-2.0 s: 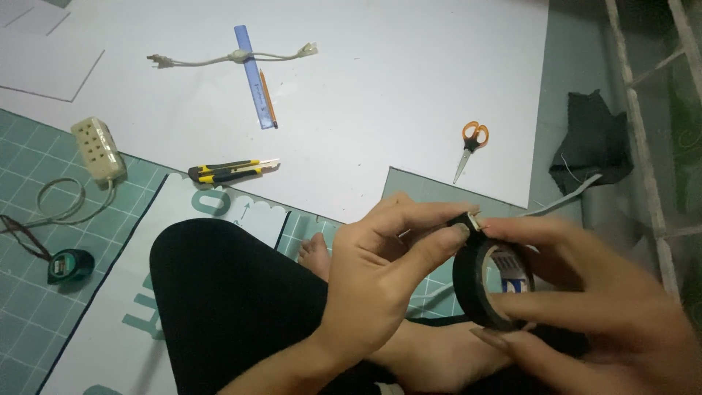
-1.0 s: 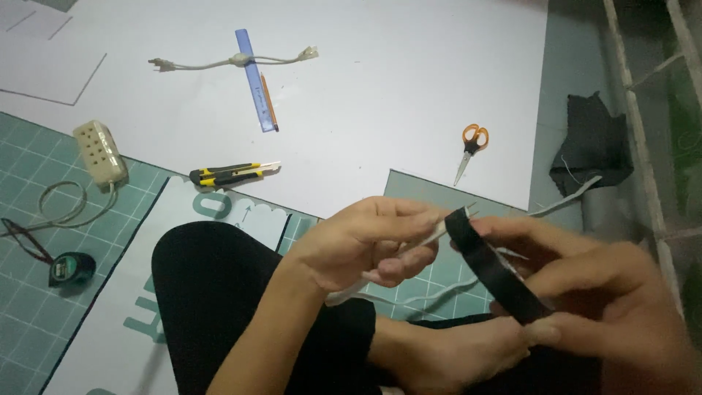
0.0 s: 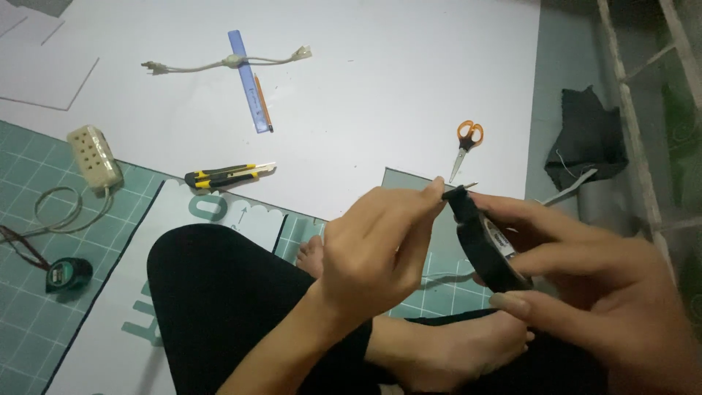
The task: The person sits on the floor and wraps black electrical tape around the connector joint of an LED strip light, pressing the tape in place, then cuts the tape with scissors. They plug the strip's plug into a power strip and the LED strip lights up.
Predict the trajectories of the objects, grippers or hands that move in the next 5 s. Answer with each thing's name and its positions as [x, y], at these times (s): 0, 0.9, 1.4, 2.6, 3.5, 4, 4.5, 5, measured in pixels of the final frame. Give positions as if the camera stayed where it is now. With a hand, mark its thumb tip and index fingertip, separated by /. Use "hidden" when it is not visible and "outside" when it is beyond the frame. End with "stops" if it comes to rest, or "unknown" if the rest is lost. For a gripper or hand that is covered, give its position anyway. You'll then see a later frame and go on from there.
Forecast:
black electrical tape roll: [490, 251] [503, 282] [509, 273] [482, 204] [490, 208] [496, 218] [493, 233] [513, 239]
white LED strip with pin connector: [444, 280] [452, 277] [465, 278] [442, 240] [443, 222] [448, 218] [432, 254] [484, 274]
left hand: [430, 206]/[439, 186] [467, 253]/[472, 239] [491, 234]/[482, 231] [459, 172]/[461, 170] [455, 173]/[466, 179] [462, 172]/[470, 167] [467, 179]/[472, 182] [510, 195]/[514, 184]
right hand: [508, 311]/[488, 291] [524, 341]/[501, 333] [531, 327]/[501, 312] [487, 240]/[477, 227] [499, 240]/[488, 230] [505, 260]/[494, 237] [493, 281]/[484, 260] [510, 295]/[508, 267]

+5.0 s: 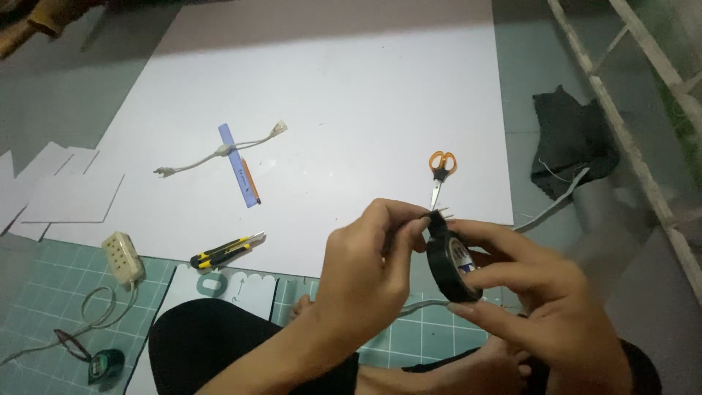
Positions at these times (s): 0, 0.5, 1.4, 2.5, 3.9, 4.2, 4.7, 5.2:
black electrical tape roll: [453, 266] [460, 270] [452, 281] [483, 292] [494, 268] [493, 266] [488, 273] [479, 272]
white LED strip with pin connector: [422, 305] [429, 290] [399, 300] [381, 310] [443, 272] [446, 270] [435, 279] [436, 283]
left hand: [422, 230]/[423, 220] [425, 245]/[431, 227] [406, 254]/[422, 243] [407, 270]/[429, 255] [441, 243]/[458, 243] [450, 242]/[454, 236] [446, 240]/[449, 228] [440, 231]/[446, 221]
right hand: [462, 320]/[451, 293] [474, 328]/[460, 305] [429, 323]/[434, 323] [500, 336]/[472, 353] [493, 311]/[467, 318] [483, 306]/[466, 317] [480, 314]/[466, 332] [459, 314]/[449, 324]

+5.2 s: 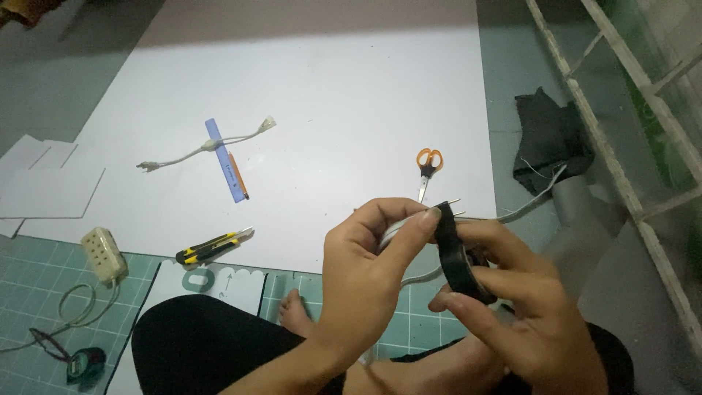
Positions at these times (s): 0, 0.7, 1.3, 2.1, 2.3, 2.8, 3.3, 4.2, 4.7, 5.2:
black electrical tape roll: [463, 266] [471, 269] [470, 278] [470, 302] [458, 291] [453, 262] [419, 165] [508, 309] [527, 332] [523, 329]
white LED strip with pin connector: [422, 276] [428, 274] [433, 267] [448, 240] [417, 272] [429, 276] [359, 307] [311, 257] [325, 260] [316, 262]
left hand: [426, 226]/[432, 217] [418, 227]/[423, 221] [426, 267]/[434, 255] [414, 255]/[420, 255] [413, 254]/[420, 250] [442, 246]/[435, 249] [395, 127]/[383, 139] [459, 303]/[470, 299] [482, 328]/[510, 286] [465, 311]/[494, 297]
right hand: [445, 307]/[435, 317] [466, 311]/[452, 322] [457, 314]/[446, 322] [452, 343]/[447, 335] [443, 348]/[453, 320] [451, 288]/[471, 196] [366, 303]/[369, 255] [505, 330]/[513, 290] [493, 356]/[519, 295] [499, 363]/[512, 299]

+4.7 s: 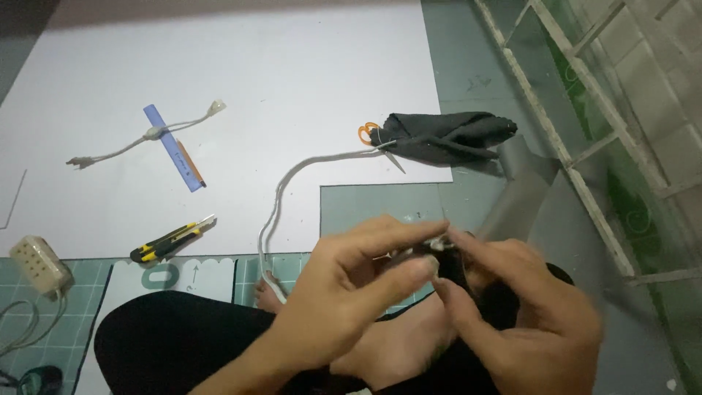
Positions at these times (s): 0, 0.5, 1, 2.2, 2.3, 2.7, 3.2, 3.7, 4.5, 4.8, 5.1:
black electrical tape roll: [466, 272] [463, 271] [458, 282] [457, 290] [456, 289] [445, 272] [309, 174] [263, 150] [264, 149] [268, 152] [271, 153]
white LED strip with pin connector: [267, 230] [260, 235] [256, 242] [261, 244] [261, 244] [259, 244] [315, 239] [268, 187] [286, 187] stops
dark gray cloth: [444, 137] [444, 137] [444, 137] [444, 137] [444, 137] [444, 137] [444, 137] [457, 130] [486, 123] stops
left hand: [423, 271]/[447, 231] [409, 260]/[437, 246] [412, 280]/[433, 250] [427, 271]/[436, 252] [423, 268]/[434, 248] [417, 258]/[427, 242] [294, 164]/[302, 160] [240, 144]/[246, 141] [241, 150]/[244, 142] [244, 152]/[249, 147] [249, 155]/[253, 148]
right hand: [439, 300]/[457, 240] [445, 306]/[452, 245] [439, 310]/[446, 253] [455, 312]/[453, 265] [454, 310]/[454, 262] [437, 302]/[444, 254] [395, 186]/[401, 176] [484, 117]/[489, 122] [493, 80]/[496, 76] [459, 103]/[464, 95] [464, 101]/[463, 100]

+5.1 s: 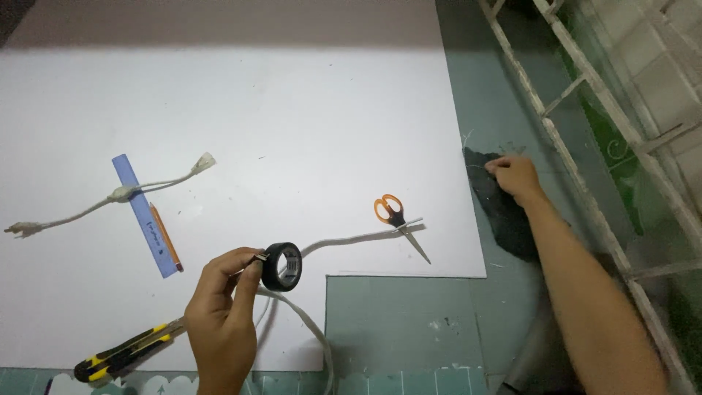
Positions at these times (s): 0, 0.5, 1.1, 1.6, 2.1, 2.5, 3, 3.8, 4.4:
black electrical tape roll: [282, 267] [287, 263] [309, 300] [310, 305] [302, 294] [302, 287] [283, 287] outside outside
white LED strip with pin connector: [302, 314] [304, 320] [202, 358] [208, 354] [204, 376] [203, 374] [185, 345] outside outside
orange-handled scissors: [398, 223] [398, 223] [398, 223] [398, 223] [401, 222] [403, 212] [429, 209] [436, 245] [474, 303]
left hand: [254, 271]/[259, 259] [260, 267]/[265, 254] [305, 288]/[304, 280] [299, 285]/[301, 281] [284, 277]/[288, 273] [280, 270]/[284, 267] [256, 271]/[260, 266] outside outside
right hand: [491, 170]/[489, 168] [506, 138]/[496, 134] [68, 266]/[37, 258] [344, 162]/[356, 160] [417, 208]/[397, 208] [422, 209]/[412, 207] [445, 225]/[448, 213] [434, 270]/[452, 283] [469, 337]/[454, 313]

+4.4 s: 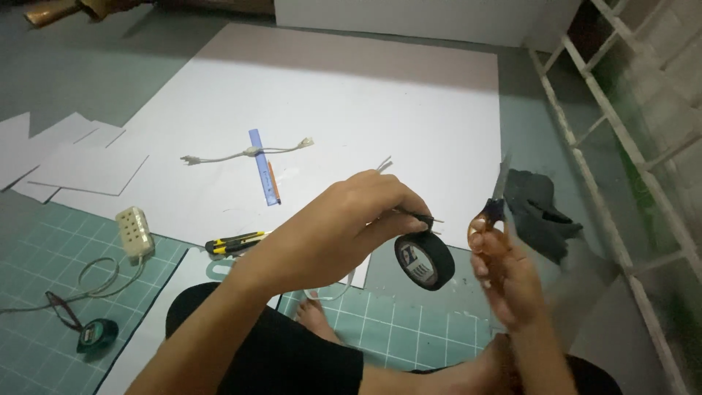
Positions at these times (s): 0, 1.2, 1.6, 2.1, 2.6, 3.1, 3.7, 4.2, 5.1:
black electrical tape roll: [424, 260] [423, 248] [418, 247] [420, 240] [450, 229] [470, 235] [464, 228] [427, 305] [427, 305]
white LED strip with pin connector: [340, 292] [342, 200] [336, 200] [405, 156] [423, 241] [391, 273] [337, 180] [410, 261] [397, 220]
orange-handled scissors: [495, 206] [516, 280] [504, 277] [557, 234] [593, 249] [581, 235] [568, 231] [527, 244] [478, 272]
left hand: [414, 225]/[419, 222] [442, 211]/[447, 207] [433, 208]/[436, 202] [435, 215]/[435, 214] [480, 194]/[480, 201] [513, 203]/[511, 206] [509, 195]/[498, 202] [470, 152]/[466, 146] [315, 197]/[317, 191]
right hand: [489, 238]/[480, 226] [430, 284]/[455, 273] [421, 282]/[445, 269] [496, 273]/[500, 255] [621, 321]/[613, 266] [619, 302]/[610, 252] [599, 289]/[610, 270] [560, 280]/[563, 266] [457, 308]/[480, 271]

